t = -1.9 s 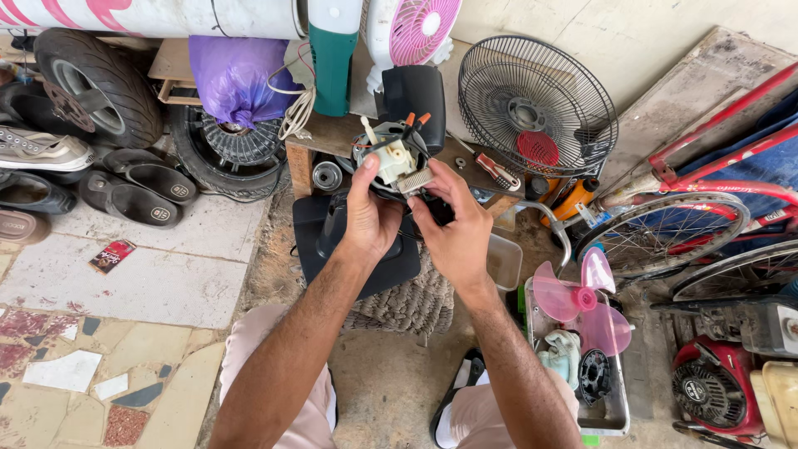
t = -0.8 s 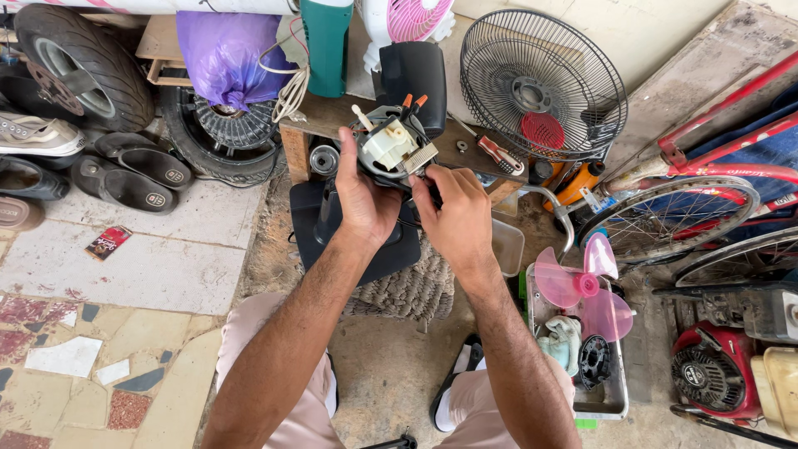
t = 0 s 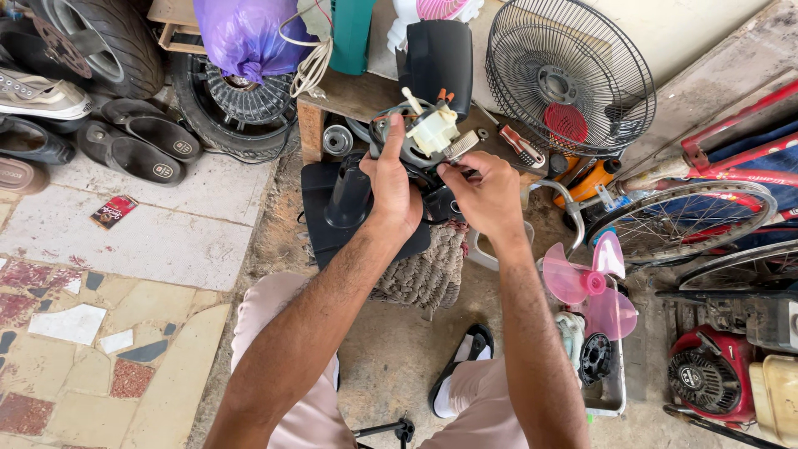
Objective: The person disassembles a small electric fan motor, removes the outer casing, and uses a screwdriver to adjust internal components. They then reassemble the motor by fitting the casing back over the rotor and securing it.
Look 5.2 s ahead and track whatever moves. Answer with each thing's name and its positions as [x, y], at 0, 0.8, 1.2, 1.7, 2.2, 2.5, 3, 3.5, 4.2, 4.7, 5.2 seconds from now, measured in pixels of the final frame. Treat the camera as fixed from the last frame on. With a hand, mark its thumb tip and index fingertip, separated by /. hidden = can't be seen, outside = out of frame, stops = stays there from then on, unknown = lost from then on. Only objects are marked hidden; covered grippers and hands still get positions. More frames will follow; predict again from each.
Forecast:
left hand: [395, 120]/[400, 124] [405, 119]/[384, 139] [410, 119]/[384, 140] [415, 119]/[385, 138] [418, 121]/[387, 138] [417, 123]/[386, 138] [416, 123]/[385, 137] [408, 122]/[385, 139] [406, 122]/[382, 140] [397, 118]/[380, 143] [382, 114]/[398, 129]
right hand: [444, 169]/[447, 160] [475, 160]/[473, 137] [461, 148]/[467, 136] [472, 145]/[474, 133] [478, 143]/[472, 133] [477, 149]/[473, 134] [469, 177]/[486, 146] [445, 173]/[467, 139] [445, 178]/[476, 136] [480, 161]/[483, 140] [514, 167]/[518, 148]

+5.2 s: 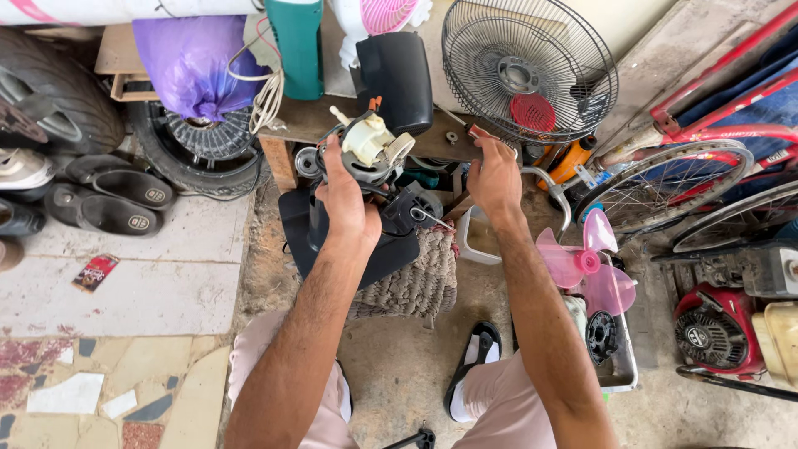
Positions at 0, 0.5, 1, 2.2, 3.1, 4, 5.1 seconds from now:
fan motor with cream gearbox: [365, 145] [364, 139] [365, 134] [372, 139] [387, 150] [389, 149] [396, 163]
screwdriver with red patterned handle: [476, 132] [468, 135] [464, 137] [459, 197] [438, 209] [439, 209] [457, 206]
left hand: [330, 140]/[352, 149] [334, 127]/[332, 158] [336, 124]/[331, 159] [345, 131]/[331, 176] [363, 140]/[341, 166] [369, 142]/[345, 168] [382, 145]/[353, 167]
right hand: [479, 164]/[479, 145] [468, 159]/[475, 136] [471, 152]/[473, 143] [459, 198]/[460, 187] [436, 212]/[437, 203] [440, 214]/[452, 221] [440, 216]/[469, 212]

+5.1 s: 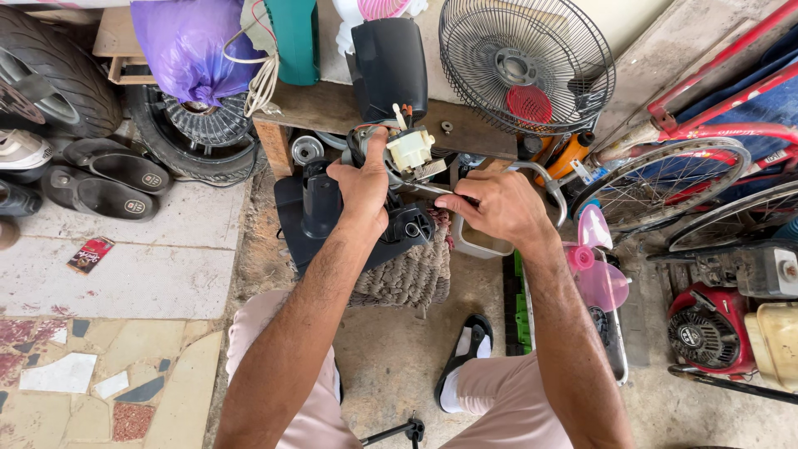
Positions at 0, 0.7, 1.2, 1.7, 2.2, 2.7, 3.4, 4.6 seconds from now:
fan motor with cream gearbox: [398, 151] [400, 158] [399, 152] [404, 151] [408, 160] [410, 161] [410, 161] [399, 150]
screwdriver with red patterned handle: [456, 195] [450, 208] [445, 203] [470, 193] [471, 198] [466, 206] [472, 212] [493, 216]
left hand: [383, 131]/[354, 154] [387, 134]/[358, 152] [383, 131]/[356, 148] [395, 135]/[357, 154] [405, 143]/[361, 158] [409, 145]/[362, 158] [421, 151]/[361, 157] [381, 132]/[356, 143]
right hand: [439, 205]/[469, 201] [430, 215]/[450, 223] [427, 208]/[447, 211] [447, 200]/[456, 189] [431, 210]/[459, 206] [427, 215]/[456, 216] [429, 213]/[458, 224] [457, 217]/[477, 213]

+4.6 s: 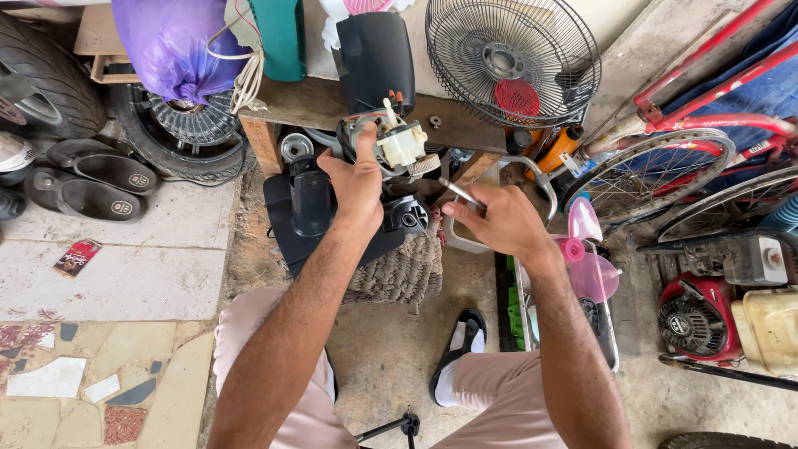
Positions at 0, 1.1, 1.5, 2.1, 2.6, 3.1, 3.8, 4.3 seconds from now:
screwdriver with red patterned handle: [481, 208] [440, 191] [444, 193] [469, 208] [468, 206] [458, 208] [466, 197] [468, 189]
left hand: [369, 127]/[345, 138] [379, 130]/[351, 142] [381, 131]/[354, 143] [379, 129]/[350, 141] [380, 131]/[351, 143] [381, 130]/[353, 143] [385, 128]/[357, 144] [374, 122]/[351, 153]
right hand: [446, 210]/[466, 206] [405, 188]/[433, 161] [406, 186]/[434, 162] [449, 174]/[434, 178] [439, 175]/[432, 184] [429, 176]/[423, 196] [434, 168]/[435, 183] [442, 152]/[436, 171]

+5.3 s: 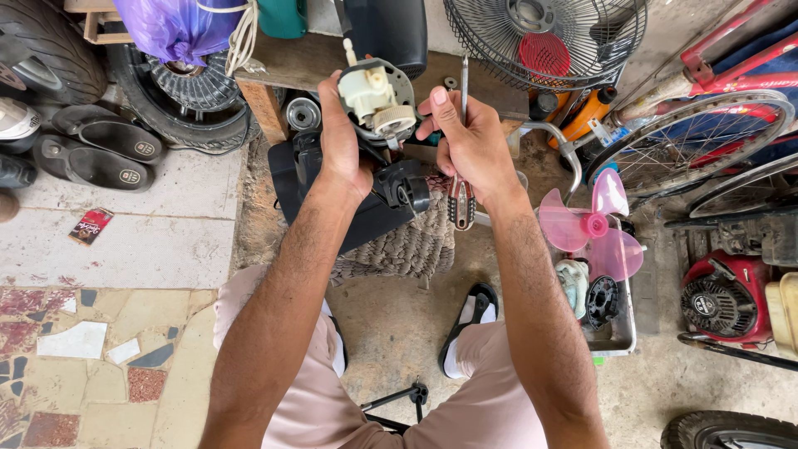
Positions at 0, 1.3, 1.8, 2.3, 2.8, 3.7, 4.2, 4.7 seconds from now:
fan motor with cream gearbox: [374, 100] [336, 75] [343, 75] [355, 79] [396, 118] [411, 119] [423, 124] [424, 118]
screwdriver with red patterned handle: [463, 150] [469, 188] [465, 188] [474, 192] [465, 182] [463, 188] [469, 201] [463, 189]
left hand: [327, 72]/[385, 78] [287, 60]/[304, 107] [294, 58]/[299, 106] [312, 61]/[310, 101] [383, 90]/[360, 90] [395, 112]/[376, 76] [404, 187]/[395, 64] [405, 163]/[400, 70]
right hand: [441, 90]/[424, 116] [429, 163]/[423, 158] [433, 161]/[426, 172] [441, 162]/[432, 172] [400, 180]/[434, 127] [401, 183]/[442, 130] [406, 187]/[457, 134] [402, 175]/[456, 125]

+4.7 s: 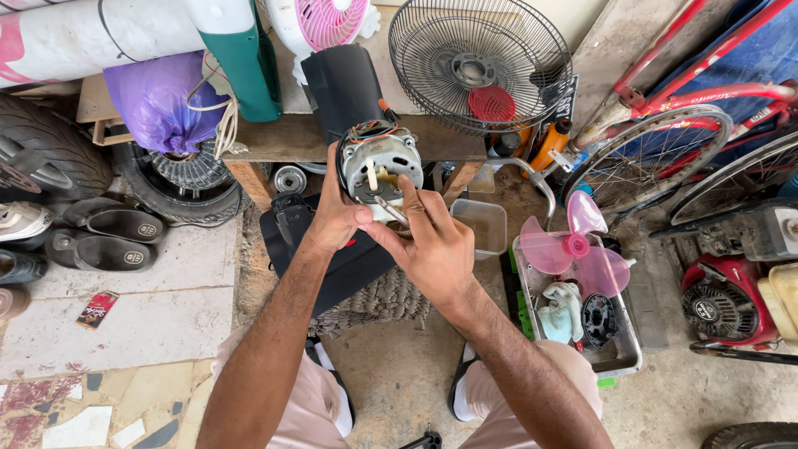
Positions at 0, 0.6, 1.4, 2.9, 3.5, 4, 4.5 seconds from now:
fan motor with cream gearbox: [380, 175] [380, 174] [334, 154] [338, 156] stops
screwdriver with red patterned handle: [419, 229] [415, 223] [452, 151] [443, 144] stops
left hand: [368, 215]/[360, 137] [370, 205]/[362, 142] [317, 165]/[322, 128] [326, 176]/[324, 136] [335, 184]/[324, 142] [332, 181]/[316, 143] [335, 182]/[318, 145]
right hand: [367, 225]/[404, 178] [366, 221]/[403, 173] [447, 141]/[446, 137] [409, 153]/[404, 141] [407, 149]/[405, 142] [416, 142]/[408, 131] [409, 142]/[403, 138]

